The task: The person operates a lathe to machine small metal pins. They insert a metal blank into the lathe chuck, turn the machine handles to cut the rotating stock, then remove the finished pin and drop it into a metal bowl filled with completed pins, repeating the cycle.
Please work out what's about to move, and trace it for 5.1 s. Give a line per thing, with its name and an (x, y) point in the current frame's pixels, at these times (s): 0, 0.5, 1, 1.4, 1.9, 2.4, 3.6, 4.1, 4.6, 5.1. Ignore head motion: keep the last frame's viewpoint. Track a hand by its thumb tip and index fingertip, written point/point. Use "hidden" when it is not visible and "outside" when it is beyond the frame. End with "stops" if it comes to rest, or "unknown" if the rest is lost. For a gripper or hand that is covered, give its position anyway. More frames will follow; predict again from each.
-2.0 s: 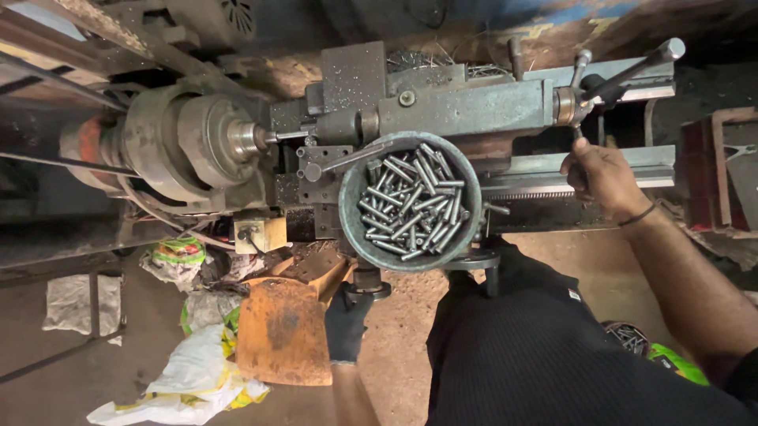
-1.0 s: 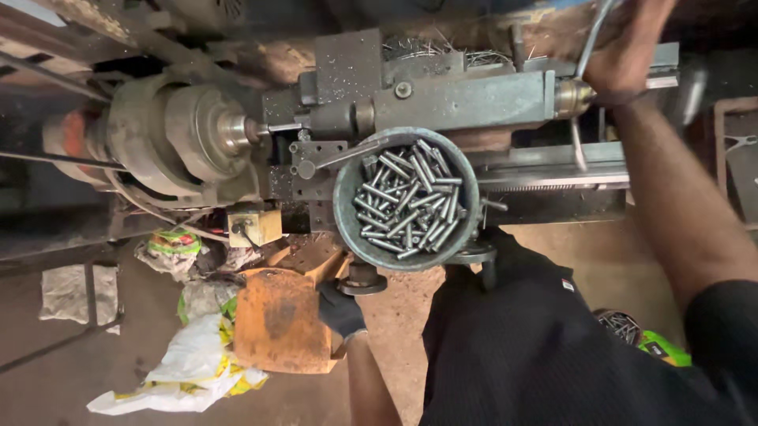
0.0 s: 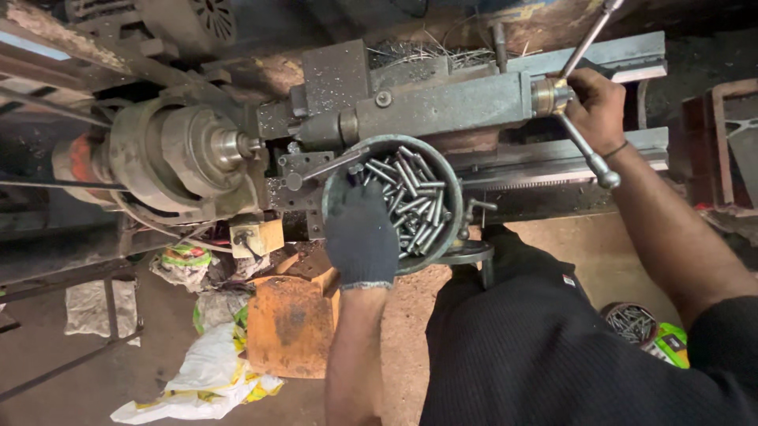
small steel pin: hidden hidden (248, 143) (258, 142) (269, 141) (277, 140) (277, 140) (277, 140) (277, 140) hidden
left hand: (371, 202)/(369, 188) (370, 190)/(368, 191) (261, 157)/(257, 140) (269, 144)/(281, 136) (272, 145)/(283, 136) (284, 225)/(281, 219) (384, 289)/(344, 285) (375, 295)/(373, 292) (335, 263)/(323, 255) (399, 206)/(406, 197)
right hand: (563, 92)/(557, 80) (561, 100)/(557, 88) (548, 123)/(555, 108) (552, 127)/(556, 112) (708, 93)/(664, 137) (564, 137)/(553, 165) (570, 135)/(556, 159) (553, 138)/(567, 153) (635, 10)/outside (571, 80)/(597, 20)

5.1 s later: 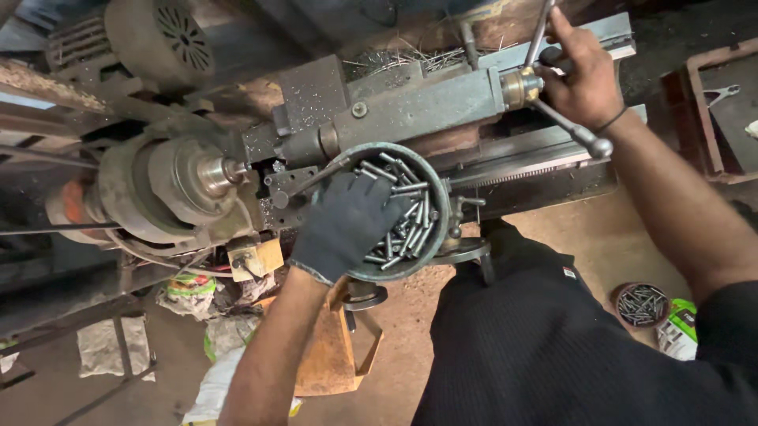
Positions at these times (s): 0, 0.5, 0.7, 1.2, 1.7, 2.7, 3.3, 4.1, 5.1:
small steel pin: hidden hidden (246, 154) hidden hidden (266, 157) stops
left hand: (385, 214)/(391, 204) (331, 202)/(337, 188) (250, 163)/(245, 149) (255, 171)/(259, 157) (253, 176)/(249, 164) (390, 290)/(391, 298) (383, 295)/(346, 289) (352, 301)/(349, 304) (382, 225)/(389, 217)
right hand: (541, 71)/(556, 13) (525, 106)/(525, 88) (524, 114)/(527, 104) (523, 113)/(527, 105) (548, 128)/(531, 130) (536, 98)/(520, 98) (539, 103)/(520, 102) (613, 50)/(603, 47) (591, 14)/outside

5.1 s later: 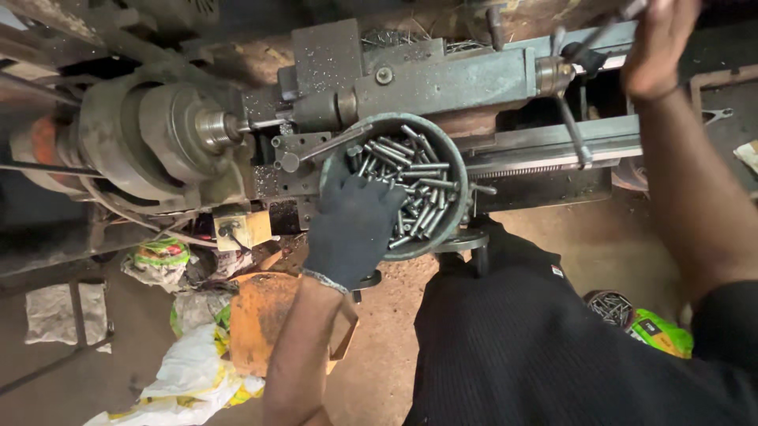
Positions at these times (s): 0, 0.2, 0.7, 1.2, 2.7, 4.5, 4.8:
small steel pin: hidden hidden (275, 173) hidden (267, 127) stops
left hand: (391, 204)/(398, 197) (386, 207)/(385, 202) (280, 190)/(287, 166) (258, 120)/(255, 105) (291, 232)/(285, 220) (339, 288)/(338, 293) (317, 272)/(308, 268)
right hand: (624, 12)/outside (576, 59)/(558, 48) (573, 68)/(555, 59) (571, 70)/(553, 63) (559, 107)/(554, 142) (557, 42)/(565, 26) unknown

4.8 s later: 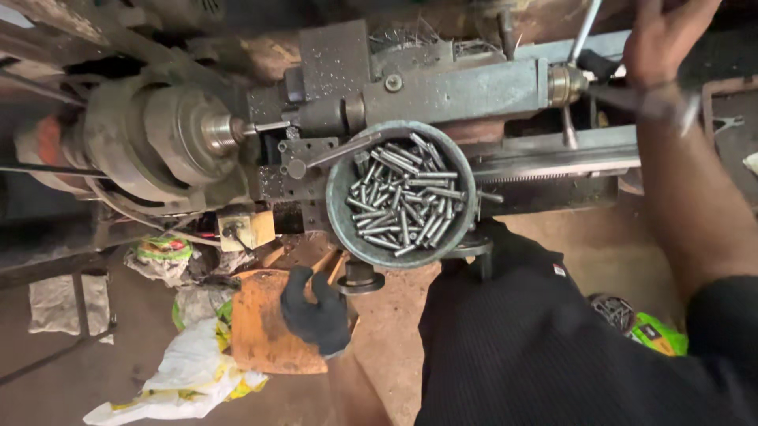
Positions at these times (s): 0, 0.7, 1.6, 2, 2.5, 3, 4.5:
spoked metal tailstock handle: (574, 83) (563, 90) (562, 93) (556, 90) (560, 88) stops
small steel pin: hidden (292, 184) (273, 140) (267, 126) stops
left hand: (320, 273)/(312, 269) (295, 174)/(307, 167) (259, 133)/(279, 122) (258, 157)/(257, 136) (353, 281)/(362, 288) (344, 287)/(346, 275) (333, 258)/(319, 248)

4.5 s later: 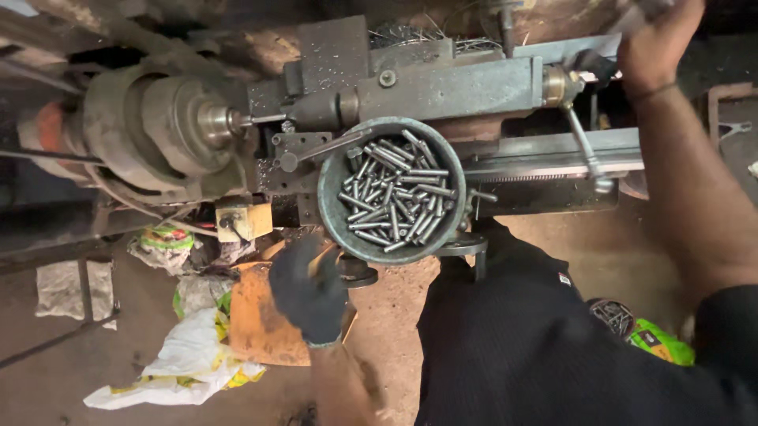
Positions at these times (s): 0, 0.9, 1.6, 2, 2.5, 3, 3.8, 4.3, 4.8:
left hand: (329, 252)/(315, 241) (226, 137)/(213, 114) (262, 125)/(261, 112) (261, 124)/(266, 110) (261, 185)/(251, 170) (362, 277)/(363, 293) (350, 281)/(326, 266) (351, 282)/(347, 284) (327, 252)/(328, 225)
right hand: (617, 20)/outside (550, 92)/(553, 62) (552, 98)/(555, 72) (639, 110)/(609, 138) (557, 130)/(546, 153) (564, 132)/(553, 159) (564, 133)/(555, 155) (553, 127)/(560, 143) (637, 11)/outside

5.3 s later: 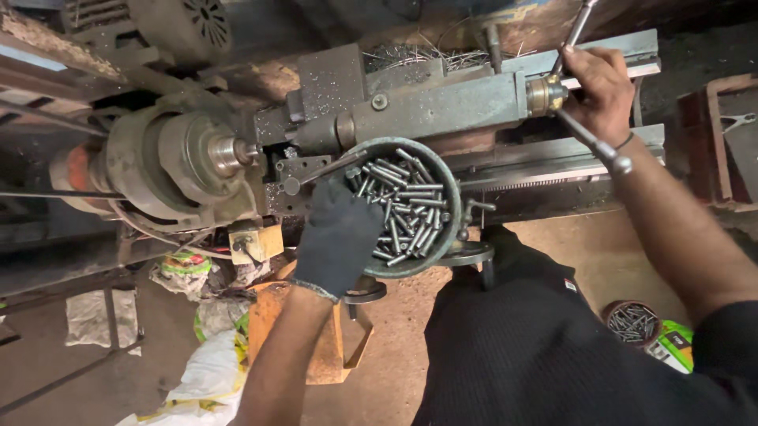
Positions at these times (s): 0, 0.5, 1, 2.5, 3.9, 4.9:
small steel pin: hidden (262, 135) hidden (276, 145) (276, 145) hidden
left hand: (365, 221)/(365, 215) (263, 146)/(265, 128) (273, 162)/(284, 141) (372, 287)/(365, 281) (321, 283)/(314, 263) (356, 195)/(361, 181)
right hand: (559, 89)/(566, 52) (546, 110)/(551, 94) (552, 122)/(555, 130) (560, 135)/(549, 154) (606, 23)/outside (543, 105)/(546, 85)

